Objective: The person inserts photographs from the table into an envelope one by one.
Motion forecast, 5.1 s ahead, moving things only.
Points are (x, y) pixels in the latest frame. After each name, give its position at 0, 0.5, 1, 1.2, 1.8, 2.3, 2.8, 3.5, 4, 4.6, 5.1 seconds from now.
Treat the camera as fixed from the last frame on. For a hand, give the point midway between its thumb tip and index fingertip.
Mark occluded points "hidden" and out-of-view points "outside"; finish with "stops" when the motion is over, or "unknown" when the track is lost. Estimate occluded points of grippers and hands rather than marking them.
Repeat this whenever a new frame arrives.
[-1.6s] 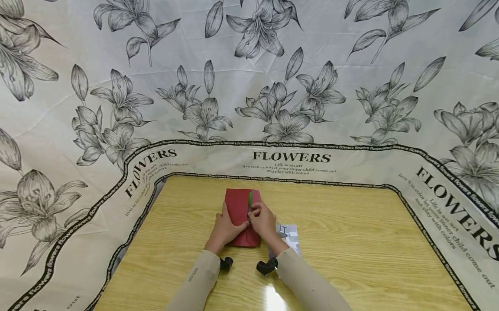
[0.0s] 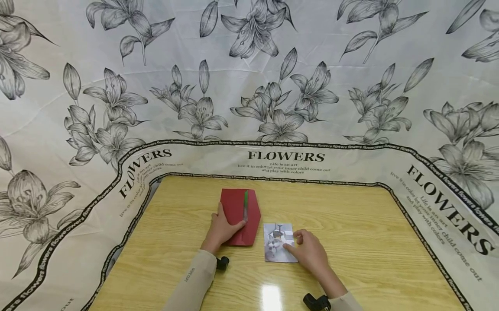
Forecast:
grey and white cat photograph: (279, 243) (279, 243) (279, 242) (278, 243) (277, 242) (277, 241) (277, 220) (264, 207) (258, 205) (253, 205) (250, 205)
right hand: (297, 239) (296, 246) (295, 246) (296, 245) (295, 243) (297, 235) (296, 217) (283, 206) (277, 204) (271, 205) (264, 206)

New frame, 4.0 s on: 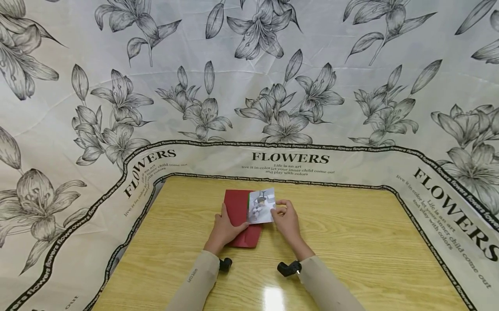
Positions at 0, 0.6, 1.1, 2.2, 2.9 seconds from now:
grey and white cat photograph: (262, 206) (257, 207) (254, 207) stops
right hand: (281, 206) (275, 207) (268, 208) (259, 207) (258, 208)

